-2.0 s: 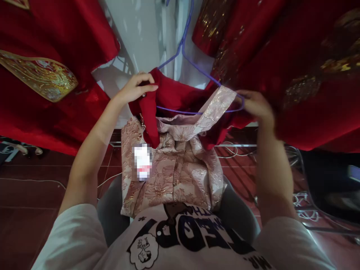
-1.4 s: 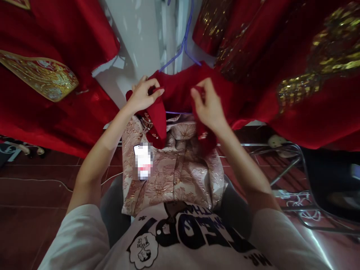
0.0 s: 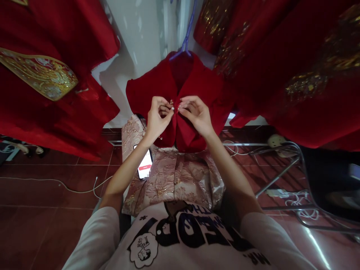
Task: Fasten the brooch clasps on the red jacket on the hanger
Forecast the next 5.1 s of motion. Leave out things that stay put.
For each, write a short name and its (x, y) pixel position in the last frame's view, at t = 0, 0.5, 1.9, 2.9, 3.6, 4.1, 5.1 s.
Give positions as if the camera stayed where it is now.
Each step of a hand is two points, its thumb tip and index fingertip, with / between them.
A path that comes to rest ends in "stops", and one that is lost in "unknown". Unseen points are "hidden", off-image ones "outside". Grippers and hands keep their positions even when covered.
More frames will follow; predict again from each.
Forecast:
left hand: (174, 108)/(171, 103) (171, 113)/(174, 113) (176, 110)/(184, 109) (154, 126)/(155, 121) (153, 123)/(154, 117) (158, 121)/(157, 116) (160, 136)/(163, 135)
right hand: (177, 109)/(180, 102) (178, 108)/(181, 103) (174, 122)/(179, 95) (178, 135)/(176, 130) (163, 120)/(162, 113) (163, 118)/(161, 112) (178, 135)/(178, 131)

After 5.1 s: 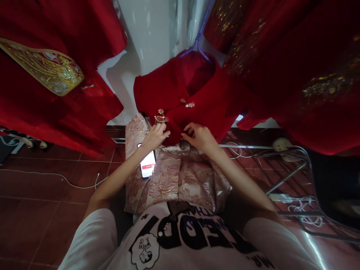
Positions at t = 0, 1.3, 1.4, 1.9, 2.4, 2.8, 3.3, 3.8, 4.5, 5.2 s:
left hand: (164, 135)/(168, 135) (167, 138)/(166, 137) (167, 137)/(166, 137) (167, 140)/(165, 135) (170, 136)/(168, 139) (172, 135)/(169, 136) (160, 112)/(160, 115) (160, 116)/(161, 115) (186, 103)/(190, 98) (189, 103)/(187, 100)
right hand: (183, 135)/(184, 131) (170, 135)/(171, 135) (170, 135)/(171, 136) (181, 131)/(180, 128) (183, 128)/(181, 127) (186, 126)/(185, 125) (186, 126)/(186, 125) (186, 127)/(185, 126) (189, 126)/(187, 124) (189, 125)/(188, 124)

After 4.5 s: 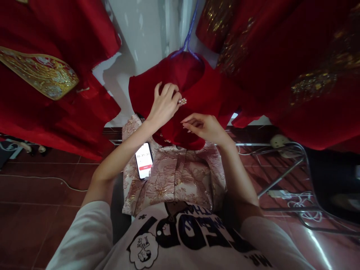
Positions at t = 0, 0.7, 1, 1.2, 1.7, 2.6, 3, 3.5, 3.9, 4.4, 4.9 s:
red jacket with brooch clasps: (182, 97) (184, 97) (182, 98) (182, 99) (180, 86) (183, 82) (184, 82) (184, 83) (184, 98) (175, 113) (175, 113)
pink brocade dress: (174, 169) (174, 169) (174, 169) (174, 169) (175, 159) (176, 158) (176, 157) (176, 156) (176, 158) (175, 159) (175, 156)
left hand: (180, 104)/(183, 99) (182, 104)/(180, 100) (181, 102)/(177, 102) (178, 103)/(173, 104) (155, 98)/(148, 103) (153, 91)/(148, 86) (150, 94)/(144, 86) (148, 85)/(143, 83) (132, 97)/(132, 100) (137, 83)/(137, 91) (127, 92)/(126, 104)
right hand: (183, 126)/(181, 125) (183, 125)/(182, 124) (190, 101)/(186, 101) (189, 83)/(182, 78) (191, 101)/(211, 90) (208, 102)/(223, 89) (213, 96)/(229, 87) (223, 86)/(240, 83) (237, 90)/(243, 97) (234, 89)/(233, 87) (244, 97)/(242, 98)

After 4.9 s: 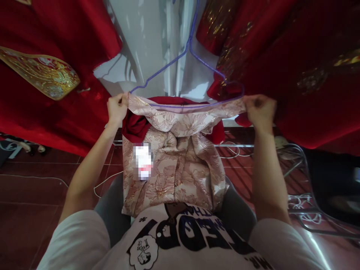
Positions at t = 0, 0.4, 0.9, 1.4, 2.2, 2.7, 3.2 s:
pink brocade dress: (175, 156) (175, 166) (176, 163) (177, 162) stops
left hand: (128, 92)/(127, 104) (157, 119)/(154, 124) (173, 117)/(174, 120) (177, 120)/(175, 124) (120, 97)/(124, 106) (119, 92)/(123, 103) (128, 75)/(133, 88)
right hand: (244, 99)/(242, 100) (228, 112)/(227, 113) (261, 100)/(258, 99) (258, 81)/(253, 84) (233, 73)/(232, 80) (231, 74)/(231, 81) (226, 78)/(228, 86)

